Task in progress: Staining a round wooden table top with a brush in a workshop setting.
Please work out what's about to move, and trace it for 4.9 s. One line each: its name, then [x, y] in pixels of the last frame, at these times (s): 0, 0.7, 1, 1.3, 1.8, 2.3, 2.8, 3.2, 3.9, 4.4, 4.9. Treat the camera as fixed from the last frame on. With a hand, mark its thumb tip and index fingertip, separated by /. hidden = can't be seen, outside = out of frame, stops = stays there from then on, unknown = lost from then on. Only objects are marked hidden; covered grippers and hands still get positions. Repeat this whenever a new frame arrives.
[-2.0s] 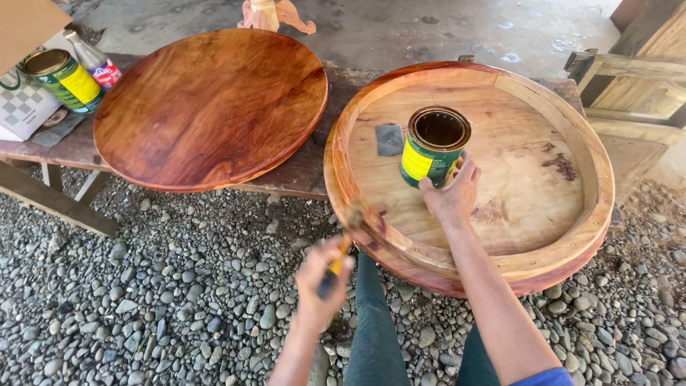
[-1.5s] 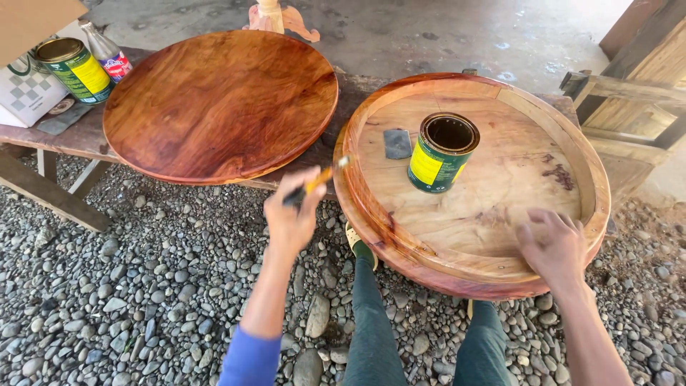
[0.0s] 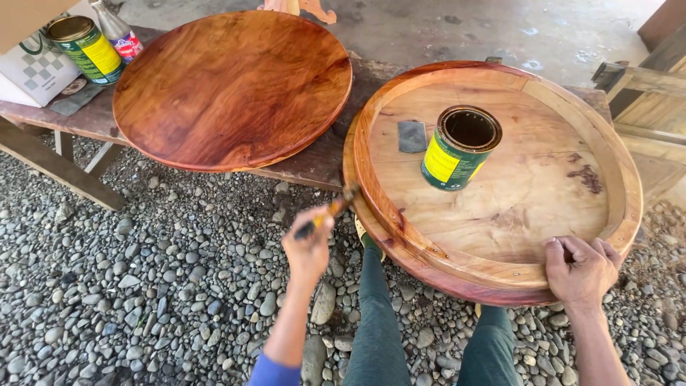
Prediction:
paintbrush with yellow and black handle: [330, 210] [323, 170] [303, 154] [331, 141] [419, 295] [510, 331] [387, 297] [516, 366] [413, 293] [614, 331] [441, 306]
left hand: [332, 221]/[328, 212] [325, 175]/[323, 169] [300, 156]/[297, 151] [336, 137]/[332, 136] [429, 305]/[423, 298] [513, 349]/[515, 340] [388, 309]/[392, 304] [504, 383]/[511, 376] [416, 305]/[415, 297] [615, 355]/[624, 347] [443, 315]/[444, 307]
right hand: [553, 242]/[552, 247] [554, 243]/[552, 250] [555, 239]/[555, 247] [554, 242]/[553, 248] [552, 239]/[550, 241] [622, 292]/[614, 284] [529, 355]/[521, 351] [504, 363]/[497, 358] [452, 378]/[448, 375] outside/[453, 381] [451, 376]/[446, 374]

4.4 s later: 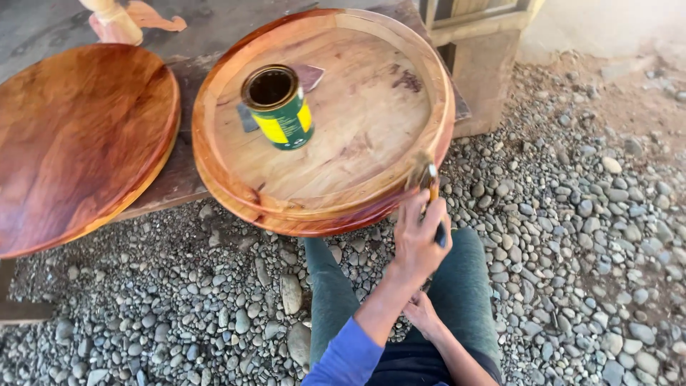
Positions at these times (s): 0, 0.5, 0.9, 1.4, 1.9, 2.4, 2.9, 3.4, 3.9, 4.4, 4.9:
paintbrush with yellow and black handle: [432, 195] [269, 254] [367, 239] [469, 138] [407, 212] [330, 239] [409, 209] [344, 251] [294, 249] [238, 208] [326, 225]
left hand: [442, 214]/[439, 205] [294, 253]/[287, 248] [399, 236]/[397, 228] [477, 144]/[497, 130] [435, 237]/[439, 230] [362, 269]/[375, 262] [427, 233]/[442, 221] [365, 268]/[365, 258] [293, 260]/[288, 251] [230, 223]/[219, 214] [312, 246]/[306, 234]

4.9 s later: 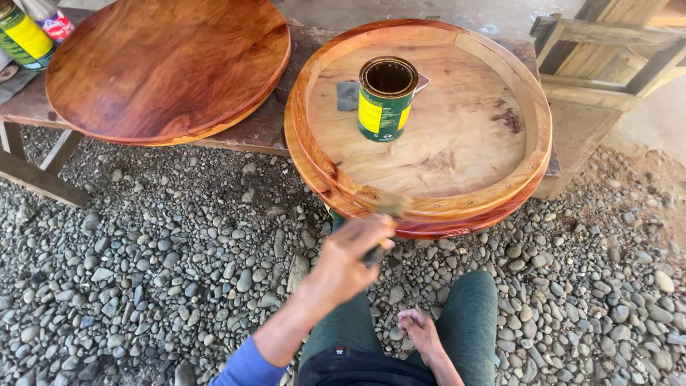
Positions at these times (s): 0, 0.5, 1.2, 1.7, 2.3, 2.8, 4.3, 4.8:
paintbrush with yellow and black handle: [384, 228] [281, 113] [312, 58] [320, 61] [371, 76] [407, 86] stops
round wooden table top with raised rim: [418, 127] [418, 127] [418, 127] [418, 127] [418, 127] [395, 141] [409, 165] [422, 165]
left hand: [386, 244]/[389, 230] [289, 120]/[285, 109] [313, 65]/[310, 60] [332, 68]/[324, 58] [472, 84]/[468, 49] [547, 142]/[533, 118] [408, 280]/[408, 282] [351, 265]/[363, 254]
right hand: [402, 318]/[397, 318] [400, 317]/[396, 316] [399, 320]/[398, 321] [388, 322]/[387, 322] [441, 303]/[434, 305] [550, 299]/[539, 292] [526, 130]/[539, 110] [529, 128]/[542, 106]

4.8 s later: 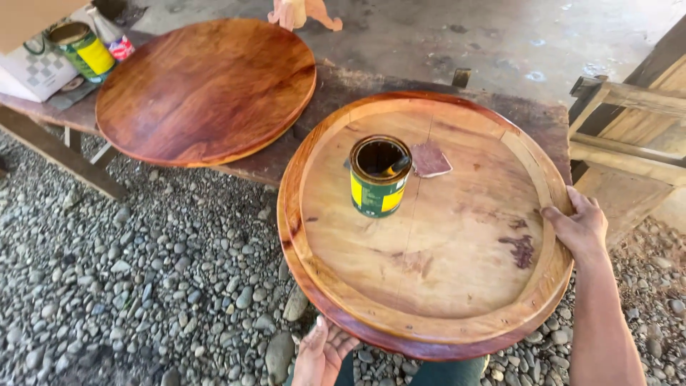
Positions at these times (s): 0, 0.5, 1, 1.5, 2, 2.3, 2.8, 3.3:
round wooden table top with raised rim: [426, 223] [426, 240] [437, 238] [426, 222] [431, 227] [423, 216] [406, 195] [397, 208]
right hand: [543, 210]/[563, 189] [543, 244]/[569, 221] [547, 286]/[590, 278] [534, 278]/[565, 267] [530, 289]/[529, 286] [492, 282]/[493, 283] [478, 264]/[481, 267] [464, 302]/[465, 306]

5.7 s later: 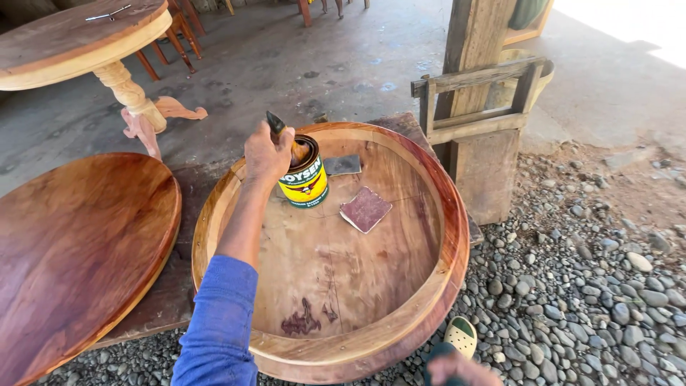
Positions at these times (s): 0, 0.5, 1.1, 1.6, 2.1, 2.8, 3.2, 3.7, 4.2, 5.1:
paintbrush with yellow and black handle: [285, 137] [280, 130] [286, 140] [281, 151] [279, 150] [264, 145] [236, 173] [163, 245] outside outside
open green and yellow Boysen can: [300, 173] [300, 167] [303, 181] [304, 196] [303, 198] stops
left hand: [293, 134]/[282, 136] [283, 113]/[281, 128] [301, 132]/[287, 141] [288, 135]/[282, 150] [280, 131]/[275, 148] [265, 122]/[261, 138] [236, 152]/[231, 166] [149, 230]/[153, 234] outside outside
right hand: outside/[436, 371] [302, 202]/[340, 148] [291, 206]/[321, 161] [292, 225]/[319, 180] [292, 225]/[321, 177] [294, 225]/[321, 179] [291, 226]/[317, 180] [289, 220]/[318, 178] [345, 238]/[377, 188] outside

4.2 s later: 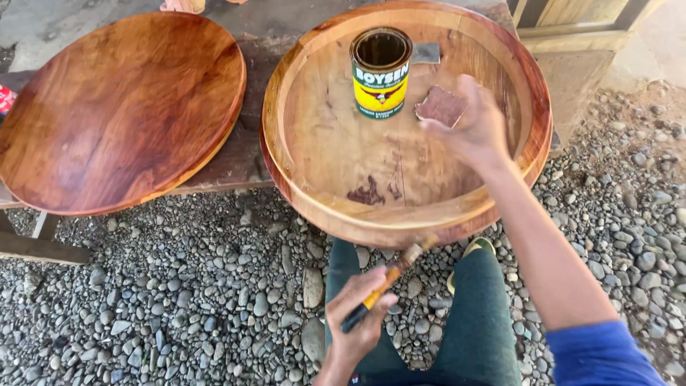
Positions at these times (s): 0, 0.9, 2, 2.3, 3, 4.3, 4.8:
paintbrush with yellow and black handle: [388, 279] [381, 294] [259, 191] [251, 228] [285, 251] [347, 269] [277, 236]
left hand: [389, 296]/[380, 275] [383, 305]/[374, 287] [269, 200]/[256, 187] [259, 230]/[250, 213] [287, 257]/[277, 241] [351, 285]/[347, 274] [284, 240]/[276, 234]
right hand: [422, 126]/[467, 77] [491, 310]/[495, 300] [443, 338]/[445, 332] [437, 336]/[435, 330] [431, 330]/[430, 324] [430, 328]/[427, 325] [424, 331]/[423, 327]

